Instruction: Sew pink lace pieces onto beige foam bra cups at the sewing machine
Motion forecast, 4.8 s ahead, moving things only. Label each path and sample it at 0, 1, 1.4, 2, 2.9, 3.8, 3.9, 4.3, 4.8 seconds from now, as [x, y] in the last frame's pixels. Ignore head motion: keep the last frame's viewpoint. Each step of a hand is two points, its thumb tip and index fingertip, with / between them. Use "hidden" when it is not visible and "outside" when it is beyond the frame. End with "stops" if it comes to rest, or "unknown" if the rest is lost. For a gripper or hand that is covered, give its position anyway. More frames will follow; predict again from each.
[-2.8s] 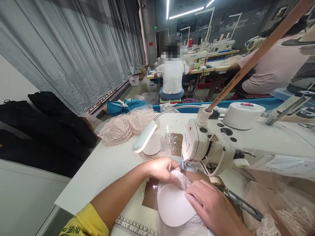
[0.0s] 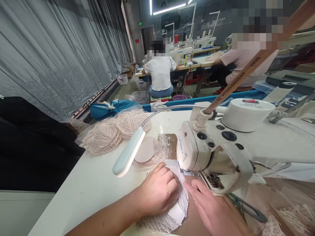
foam bra cup with pink lace: [172, 205] [167, 198] [165, 194] [165, 187] [164, 179] [164, 170] [164, 170] [164, 166] [163, 162]
left hand: [178, 192]/[176, 189] [174, 196]/[185, 185] [174, 190]/[185, 178] [174, 189]/[184, 179] [174, 188]/[182, 181] [181, 195]/[182, 174] [181, 196]/[182, 175] [179, 193]/[184, 180] [178, 185]/[184, 179]
right hand: [200, 195]/[183, 183] [197, 191]/[182, 178] [197, 185]/[184, 175] [196, 189]/[183, 179] [198, 191]/[180, 184] [200, 195]/[184, 183] [200, 197]/[184, 186] [200, 203]/[181, 194] [201, 192]/[182, 179]

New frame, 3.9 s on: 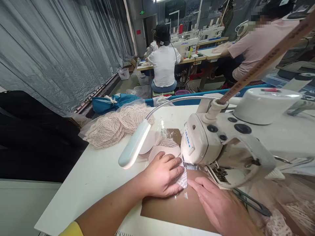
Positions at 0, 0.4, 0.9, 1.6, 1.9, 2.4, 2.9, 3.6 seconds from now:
foam bra cup with pink lace: [167, 164] [168, 160] [166, 156] [163, 152] [164, 175] [161, 171] [162, 173] [161, 169]
left hand: [185, 189]/[185, 169] [183, 186]/[187, 174] [182, 179]/[188, 173] [180, 176]/[180, 167] [184, 201]/[175, 179] [177, 190]/[175, 193] [187, 197]/[187, 187] [184, 185]/[186, 178]
right hand: [203, 190]/[187, 180] [204, 196]/[184, 187] [205, 186]/[186, 173] [202, 183]/[187, 171] [202, 183]/[189, 171] [201, 185]/[187, 172] [201, 195]/[194, 200] [199, 189]/[188, 186]

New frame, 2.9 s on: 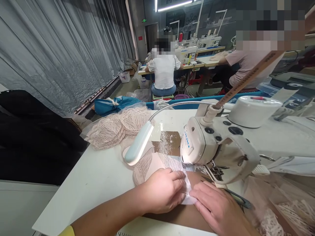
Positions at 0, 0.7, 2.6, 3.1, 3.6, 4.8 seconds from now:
foam bra cup with pink lace: [161, 174] [161, 170] [171, 201] [170, 221] [170, 223] [175, 227]
dark thread snips: [240, 200] [240, 200] hidden [196, 193] [190, 199] [188, 200]
left hand: [186, 197]/[186, 187] [183, 186]/[185, 179] [170, 182]/[169, 161] [180, 198]/[182, 189] [184, 207]/[178, 207] [173, 205]/[178, 179]
right hand: [200, 196]/[193, 201] [197, 190]/[186, 187] unknown

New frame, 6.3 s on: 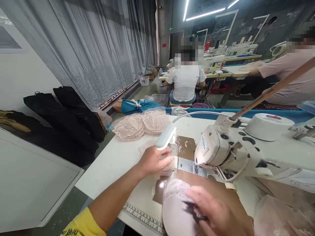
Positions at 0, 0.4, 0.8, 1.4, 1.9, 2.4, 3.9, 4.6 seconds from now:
foam bra cup with pink lace: [177, 210] [192, 215] [210, 221] stops
foam bra cup with pink lace: [158, 161] [157, 176] [166, 187] [166, 200] [169, 204] [172, 204] [169, 199] [166, 185]
dark thread snips: [194, 210] [197, 197] [199, 185] [198, 187] [195, 188] [192, 190] [190, 180] [204, 183]
left hand: [172, 160]/[171, 158] [169, 163]/[165, 164] [173, 165]/[171, 169] [184, 187]/[183, 185] [186, 189]/[186, 189] [182, 194]/[181, 191] [184, 185]/[182, 185] [173, 167]/[170, 168]

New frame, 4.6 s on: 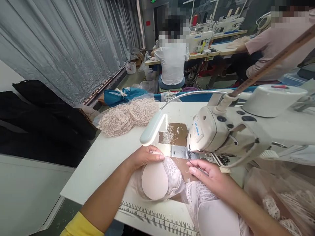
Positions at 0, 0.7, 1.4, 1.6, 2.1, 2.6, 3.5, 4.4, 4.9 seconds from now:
foam bra cup with pink lace: [214, 213] [214, 213] [214, 213] [214, 213] [214, 213] [214, 213] [214, 213] [170, 194] [150, 186]
foam bra cup with pink lace: [158, 180] [169, 201] [167, 196] [168, 195] [169, 197] [169, 201] [171, 197] [166, 199] [132, 181]
dark thread snips: [198, 168] [192, 174] [193, 171] [190, 174] [184, 174] [182, 173] [183, 171] hidden hidden
left hand: [166, 158]/[163, 158] [180, 176]/[181, 174] [179, 176]/[179, 174] [178, 175]/[179, 172] [179, 177]/[179, 178] [181, 185]/[180, 183] [179, 178]/[178, 178] [161, 146]/[171, 159] [131, 165]/[129, 164]
right hand: [190, 167]/[187, 165] [181, 174]/[179, 169] [190, 167]/[183, 164] [186, 173]/[181, 169] [183, 174]/[178, 174] [179, 174]/[177, 177] [184, 173]/[180, 171] unknown

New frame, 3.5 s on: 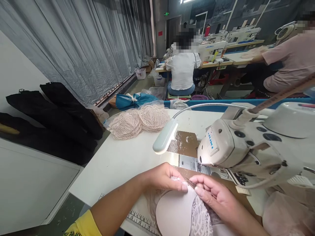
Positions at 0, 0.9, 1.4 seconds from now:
foam bra cup with pink lace: [220, 230] [170, 214] [146, 207]
foam bra cup with pink lace: [178, 211] [173, 212] [138, 187]
left hand: [189, 191]/[187, 191] [170, 154]/[179, 169] [139, 171]/[136, 169]

